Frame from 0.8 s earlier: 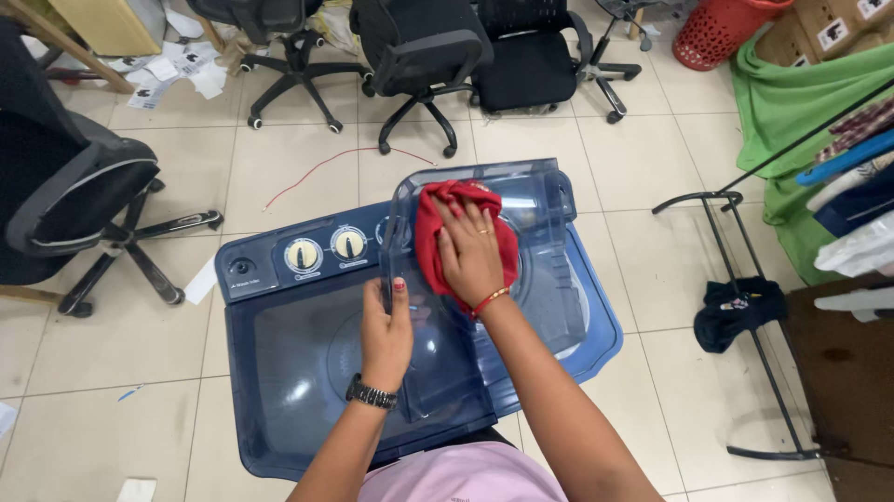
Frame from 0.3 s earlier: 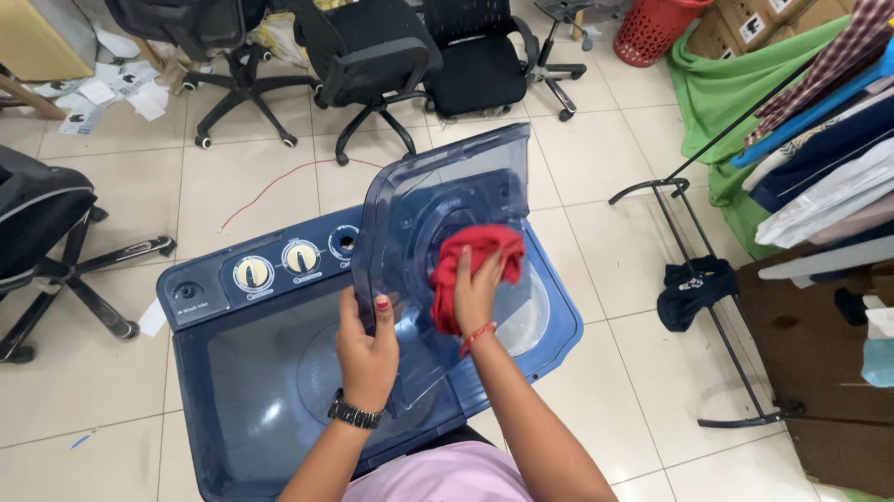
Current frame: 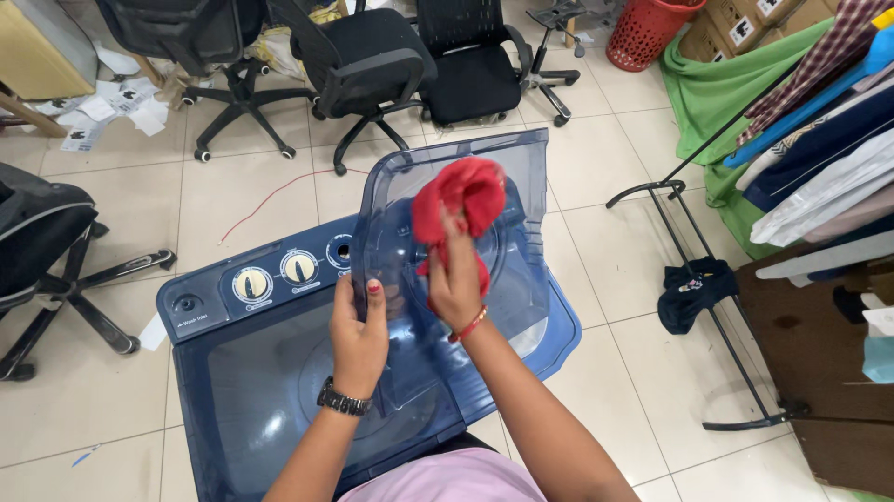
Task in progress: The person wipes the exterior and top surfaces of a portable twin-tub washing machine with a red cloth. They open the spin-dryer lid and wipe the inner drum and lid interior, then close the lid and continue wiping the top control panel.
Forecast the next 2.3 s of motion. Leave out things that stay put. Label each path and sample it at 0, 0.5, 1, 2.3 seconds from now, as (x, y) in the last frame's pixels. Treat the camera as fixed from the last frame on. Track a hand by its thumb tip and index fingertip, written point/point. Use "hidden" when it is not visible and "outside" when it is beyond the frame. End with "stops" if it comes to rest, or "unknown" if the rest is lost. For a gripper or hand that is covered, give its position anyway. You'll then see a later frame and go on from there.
red cloth: (458, 209) (549, 333) (667, 379) (597, 318)
translucent blue spin-dryer lid: (454, 258) (504, 218) (567, 317) (531, 272)
left hand: (379, 281)/(376, 276) (435, 277)/(417, 256) (500, 352)/(536, 357) (466, 237)/(455, 224)
right hand: (434, 250)/(442, 210) (585, 315)/(556, 301) (693, 335)/(666, 324) (627, 287)/(612, 279)

